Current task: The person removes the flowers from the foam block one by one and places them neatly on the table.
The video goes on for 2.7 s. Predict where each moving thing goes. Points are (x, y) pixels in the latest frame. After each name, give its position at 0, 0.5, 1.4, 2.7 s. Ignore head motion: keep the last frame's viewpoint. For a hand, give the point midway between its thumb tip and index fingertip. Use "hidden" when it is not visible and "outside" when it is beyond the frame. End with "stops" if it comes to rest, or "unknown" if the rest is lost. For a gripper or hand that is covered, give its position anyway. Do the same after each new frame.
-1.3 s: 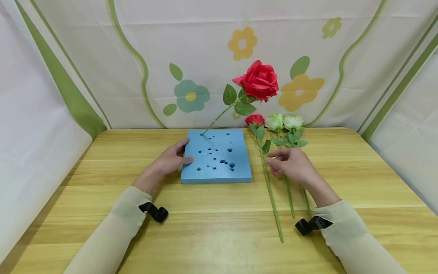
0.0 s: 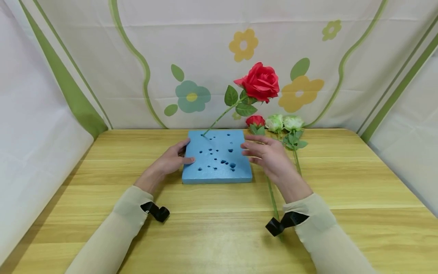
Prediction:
right hand: (246, 139) (230, 121) (215, 114) unknown

